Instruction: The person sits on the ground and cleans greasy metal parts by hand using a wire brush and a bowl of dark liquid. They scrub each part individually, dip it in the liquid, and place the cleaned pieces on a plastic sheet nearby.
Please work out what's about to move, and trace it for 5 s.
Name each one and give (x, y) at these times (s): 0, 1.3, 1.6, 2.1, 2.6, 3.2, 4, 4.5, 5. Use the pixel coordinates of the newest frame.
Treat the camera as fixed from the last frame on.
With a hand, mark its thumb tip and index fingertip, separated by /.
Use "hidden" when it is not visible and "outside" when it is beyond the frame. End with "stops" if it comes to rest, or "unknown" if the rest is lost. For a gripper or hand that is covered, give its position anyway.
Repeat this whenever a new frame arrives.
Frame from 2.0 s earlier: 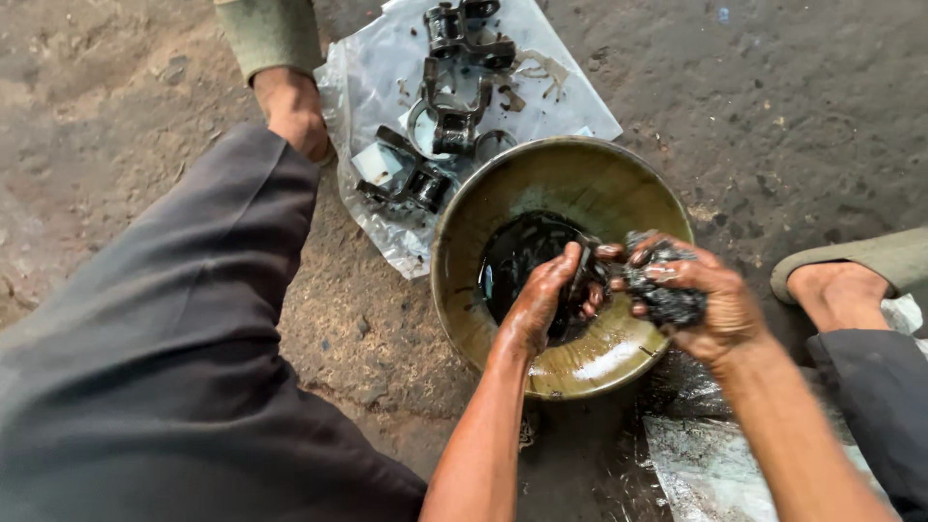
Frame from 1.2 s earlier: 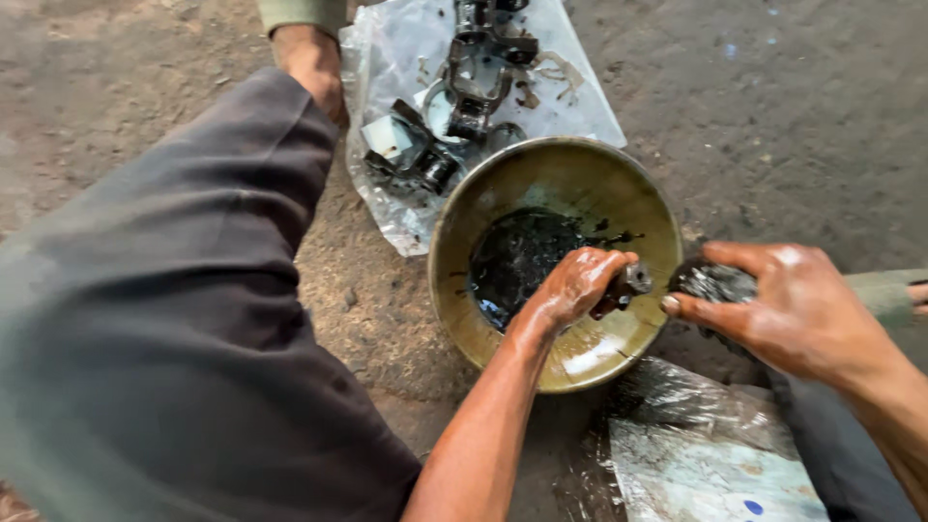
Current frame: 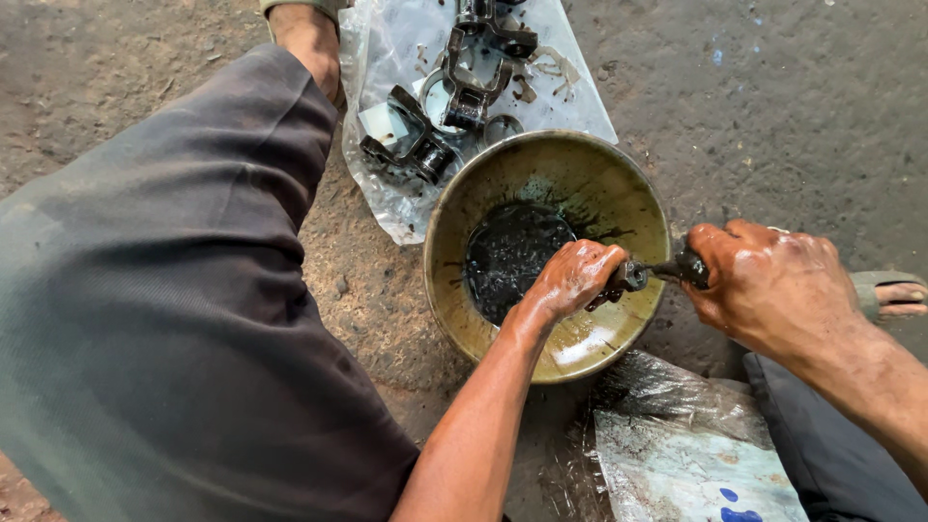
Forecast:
hex-head bolt: (624, 278) (626, 274) (627, 275) (626, 272) (628, 272) (629, 274) (621, 269) (588, 270) (573, 271)
dark scrubbing wad: (692, 267) (695, 275) (693, 276) (692, 272) (689, 275) (685, 283) (698, 276) (618, 275) (568, 274)
left hand: (615, 263)/(615, 265) (619, 251)/(607, 279) (623, 260)/(618, 267) (616, 252)/(619, 259) (615, 255)/(623, 254) (618, 257)/(629, 253) (608, 261)/(621, 246) (582, 262)/(592, 246) (562, 259)/(574, 252)
right hand: (688, 285)/(707, 258) (698, 288)/(718, 272) (697, 293)/(713, 268) (695, 288)/(717, 266) (703, 289)/(710, 266) (689, 306)/(697, 266) (681, 282)/(688, 269) (562, 298)/(573, 267) (525, 323)/(528, 307)

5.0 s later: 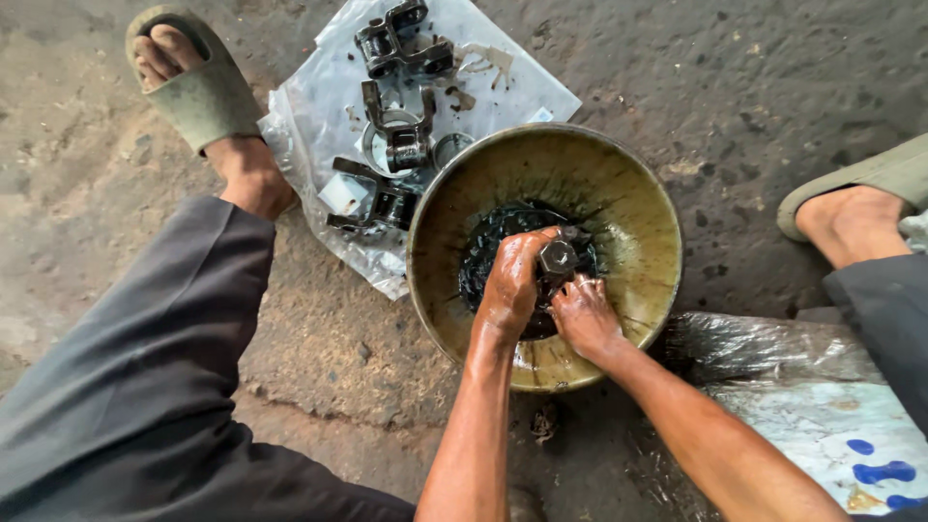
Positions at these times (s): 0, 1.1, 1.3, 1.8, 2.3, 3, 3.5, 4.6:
hex-head bolt: (555, 262) (536, 259) (549, 267) (557, 275) (552, 267) (570, 273) (550, 262) (585, 304)
bent twisted wire tool: hidden (564, 348) (567, 347) (573, 363) (583, 349) (587, 333) (605, 365) (625, 379)
left hand: (537, 256)/(551, 243) (513, 235)/(547, 252) (528, 239)/(558, 263) (539, 248)/(563, 277) (527, 245)/(565, 270) (551, 249)/(577, 283) (525, 237)/(564, 264) (577, 264)/(593, 295)
right hand: (555, 313)/(554, 295) (603, 387)/(590, 356) (610, 399)/(587, 353) (593, 400)/(589, 371) (605, 374)/(598, 372) (597, 353)/(601, 331) (620, 382)/(598, 404) (638, 387)/(626, 417)

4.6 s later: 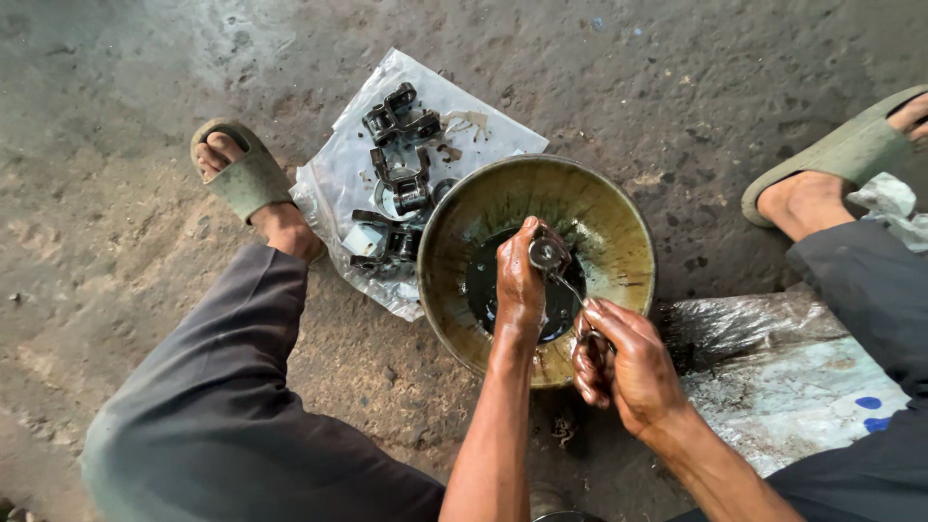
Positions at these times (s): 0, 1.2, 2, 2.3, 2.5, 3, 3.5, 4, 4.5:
hex-head bolt: (544, 254) (566, 258) (540, 257) (552, 256) (565, 259) (561, 259) (576, 265) (584, 273) (545, 262)
bent twisted wire tool: (580, 302) hidden (582, 241) (574, 244) (583, 247) (604, 256) (625, 265) (634, 287) (602, 247)
left hand: (529, 221)/(551, 248) (548, 223)/(548, 247) (529, 235)/(533, 234) (534, 227)/(542, 246) (555, 235)/(556, 240) (558, 239)/(562, 236) (563, 247)/(573, 236) (571, 242)/(570, 258) (528, 231)/(535, 252)
right hand: (591, 306)/(587, 332) (582, 248)/(610, 246) (606, 232)/(633, 234) (592, 242)/(614, 228) (583, 255)/(612, 258) (576, 264)/(607, 264) (585, 254)/(629, 263) (596, 259)/(653, 290) (638, 237)/(667, 271)

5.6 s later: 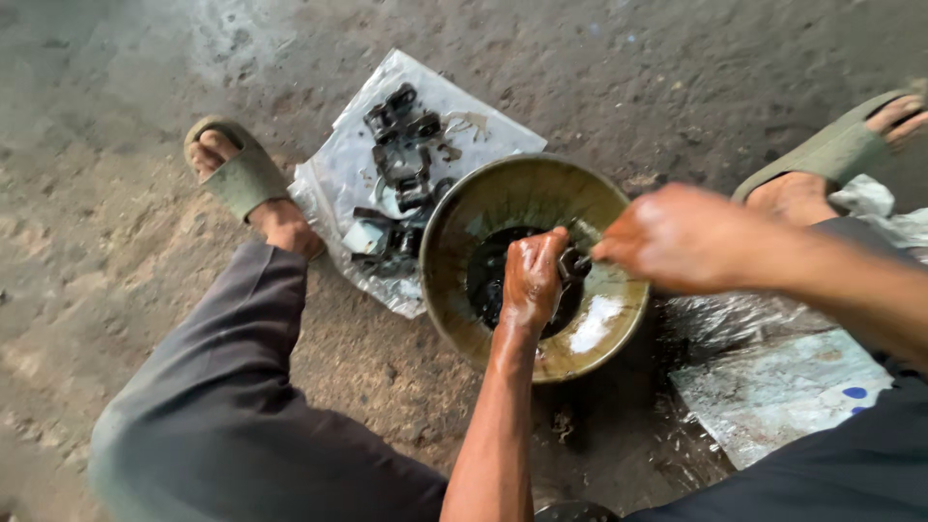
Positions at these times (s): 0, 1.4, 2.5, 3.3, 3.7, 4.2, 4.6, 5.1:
hex-head bolt: (571, 267) (588, 259) (608, 263) (619, 278) (629, 286) (641, 297) (617, 285) hidden
bent twisted wire tool: hidden (613, 255) (684, 248) (663, 239) hidden hidden hidden hidden
left hand: (567, 245)/(562, 249) (565, 240)/(568, 240) (582, 243)/(585, 261) (594, 250)/(590, 270) (583, 247)/(584, 254) (618, 273)/(624, 269) (597, 271)/(603, 263) (595, 256)/(594, 267)
right hand: (588, 250)/(594, 255) (613, 234)/(602, 227) (657, 224)/(645, 213) (670, 193)/(666, 176) (617, 257)/(610, 202) (612, 224)/(567, 194) (606, 173)/(583, 151) (660, 205)/(619, 169)

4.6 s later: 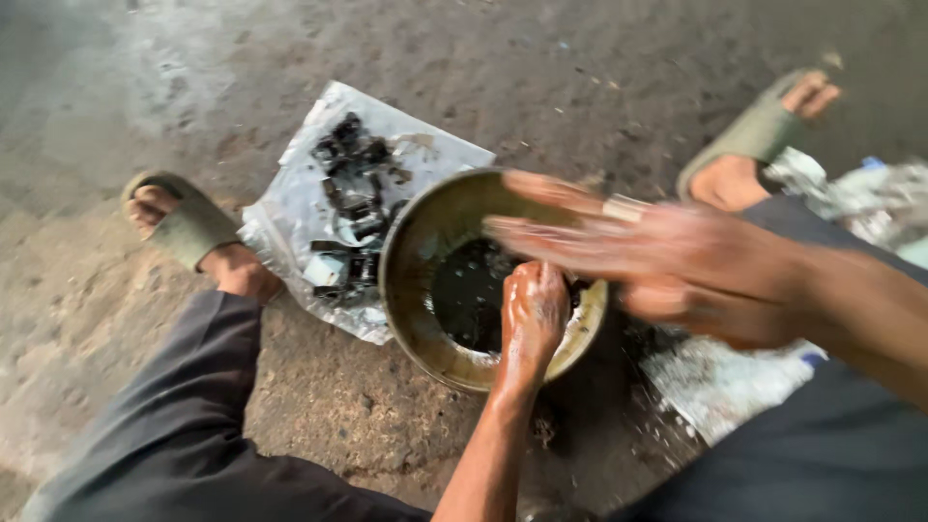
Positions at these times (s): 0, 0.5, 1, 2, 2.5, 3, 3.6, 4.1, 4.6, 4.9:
hex-head bolt: (576, 290) hidden hidden (534, 280) (530, 284) (534, 293) (542, 297) (550, 301) (547, 296) (528, 314)
bent twisted wire tool: hidden hidden hidden (617, 229) (609, 224) (613, 234) (621, 247) (582, 242) (571, 225) (640, 225)
left hand: (556, 278)/(560, 270) (551, 264)/(553, 274) (544, 258)/(549, 277) (524, 271)/(536, 275) (514, 260)/(531, 278) (521, 262)/(518, 290) (529, 278)/(531, 283) (532, 299)/(545, 277) (536, 266)/(553, 310) (511, 247)/(540, 290)
right hand: (542, 187)/(523, 166) (598, 212)/(559, 180) (572, 249)/(515, 210) (679, 139)/(604, 168) (661, 137)/(598, 179) (631, 153)/(591, 194) (639, 154)/(609, 197) (583, 170)/(578, 190) (557, 171)/(552, 193) (649, 111)/(632, 144)

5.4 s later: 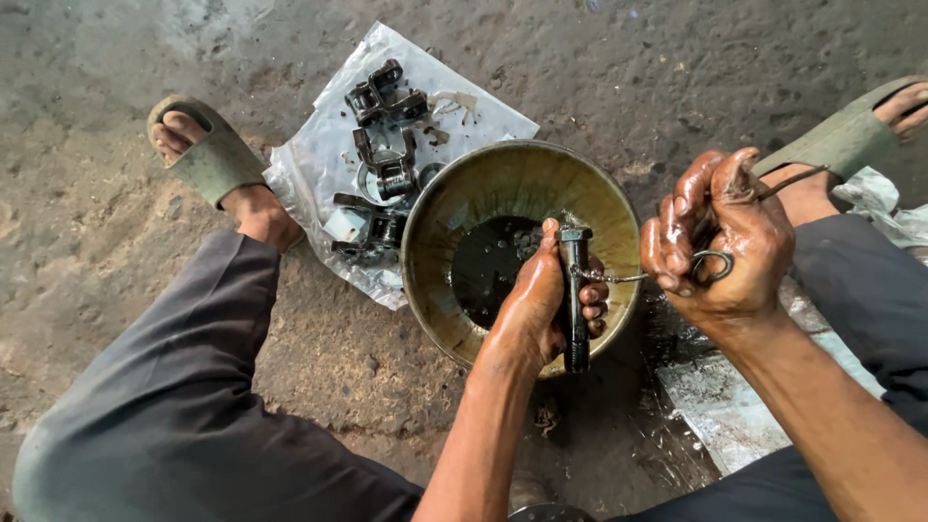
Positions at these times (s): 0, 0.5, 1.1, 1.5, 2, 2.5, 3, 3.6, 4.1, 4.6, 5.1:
hex-head bolt: (576, 299) (578, 299) (582, 274) (587, 286) (593, 304) (569, 284) (543, 279) (575, 286) (560, 286) (538, 275) (560, 262)
bent twisted wire tool: (699, 267) (659, 273) (645, 250) (614, 296) (712, 299) (659, 282) (609, 266) (625, 267) (608, 271) (598, 273) (634, 288)
left hand: (548, 217)/(591, 274) (548, 221)/(590, 260) (551, 231)/(580, 290) (560, 226)/(602, 280) (584, 218)/(612, 283) (525, 212)/(585, 259) (495, 213)/(539, 243) (540, 217)/(576, 253) (523, 219)/(564, 250) (498, 210)/(538, 245) (531, 213)/(552, 239)
right hand: (753, 153)/(695, 212) (705, 173)/(659, 218) (674, 152)/(636, 205) (603, 263)/(586, 276) (788, 211)/(720, 240) (647, 260)/(600, 226) (648, 275)/(608, 220) (580, 306)/(581, 228) (599, 285)/(588, 221) (694, 254)/(668, 186) (667, 255)/(614, 296)

